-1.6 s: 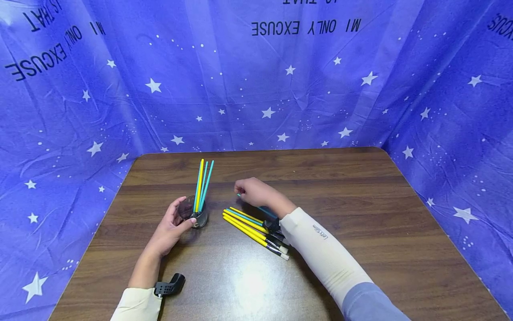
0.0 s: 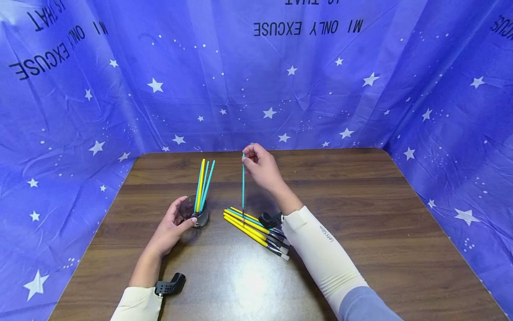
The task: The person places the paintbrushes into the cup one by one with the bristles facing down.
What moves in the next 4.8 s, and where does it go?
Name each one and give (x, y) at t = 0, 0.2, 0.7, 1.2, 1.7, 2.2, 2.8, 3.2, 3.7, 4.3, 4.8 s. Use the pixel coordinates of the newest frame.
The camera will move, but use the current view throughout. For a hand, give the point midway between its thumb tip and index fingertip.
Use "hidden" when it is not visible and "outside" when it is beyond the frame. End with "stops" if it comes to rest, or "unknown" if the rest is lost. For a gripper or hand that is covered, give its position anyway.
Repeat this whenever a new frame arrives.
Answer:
thin teal paintbrush: (244, 189) (241, 187) (230, 178) (216, 180) (207, 191) stops
right hand: (242, 157) (242, 155) (239, 147) (229, 150) (214, 169) (218, 174) (230, 203) (234, 207) stops

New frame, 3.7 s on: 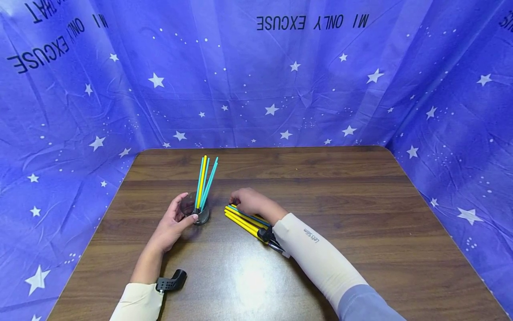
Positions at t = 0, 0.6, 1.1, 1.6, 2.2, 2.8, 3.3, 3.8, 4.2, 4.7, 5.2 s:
thin yellow paintbrush: (257, 218) (258, 218) (259, 218) (261, 215) (256, 205) (239, 194) (227, 177) (215, 181) (210, 190) stops
right hand: (234, 206) (236, 206) (236, 206) (236, 199) (235, 181) (233, 160) (236, 146) (226, 154) (217, 166) (221, 172) (228, 196)

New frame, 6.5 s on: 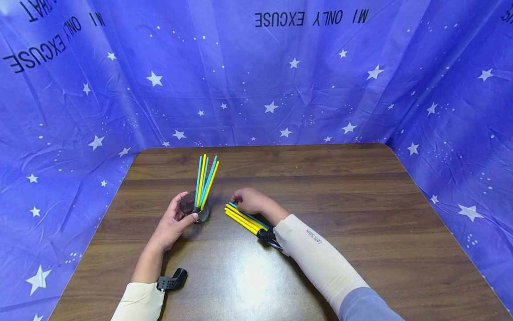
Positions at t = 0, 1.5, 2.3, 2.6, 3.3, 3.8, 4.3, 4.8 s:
teal paintbrush: (256, 220) (261, 218) (255, 204) (249, 200) (237, 186) (226, 174) (216, 178) (210, 188)
right hand: (234, 207) (238, 202) (237, 178) (236, 171) (240, 154) (240, 147) (231, 151) (218, 165)

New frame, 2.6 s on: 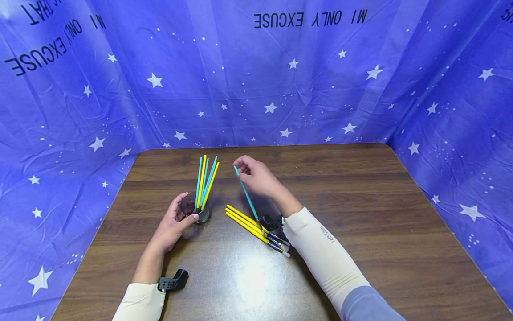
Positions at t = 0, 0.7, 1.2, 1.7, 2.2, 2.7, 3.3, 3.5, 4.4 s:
teal paintbrush: (249, 201) (237, 186) (226, 175) (216, 179) (210, 189) stops
right hand: (236, 171) (240, 155) (240, 148) (231, 151) (218, 166) (220, 176) (229, 203) (231, 206) (232, 209)

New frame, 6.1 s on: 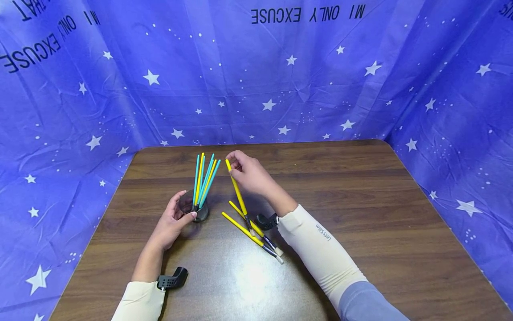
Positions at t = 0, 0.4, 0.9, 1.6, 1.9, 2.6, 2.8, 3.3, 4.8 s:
thick yellow paintbrush: (240, 200) (232, 194) (225, 180) (218, 179) (222, 175) (209, 187) stops
right hand: (228, 165) (228, 159) (234, 149) (232, 150) (237, 150) (218, 166) (218, 167) (226, 186) (233, 206)

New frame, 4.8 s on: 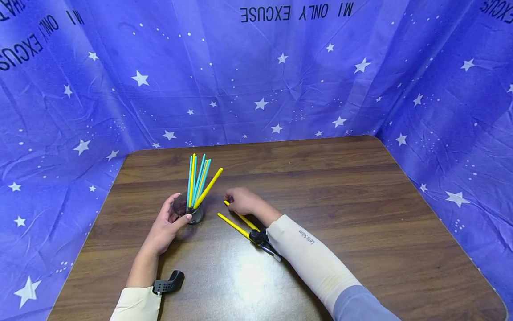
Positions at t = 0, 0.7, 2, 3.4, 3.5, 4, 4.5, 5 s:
thick yellow paintbrush: (252, 226) (252, 219) (220, 172) (204, 184) stops
right hand: (228, 206) (229, 192) (239, 144) (214, 169) (214, 174) (215, 204) (218, 217) (221, 218)

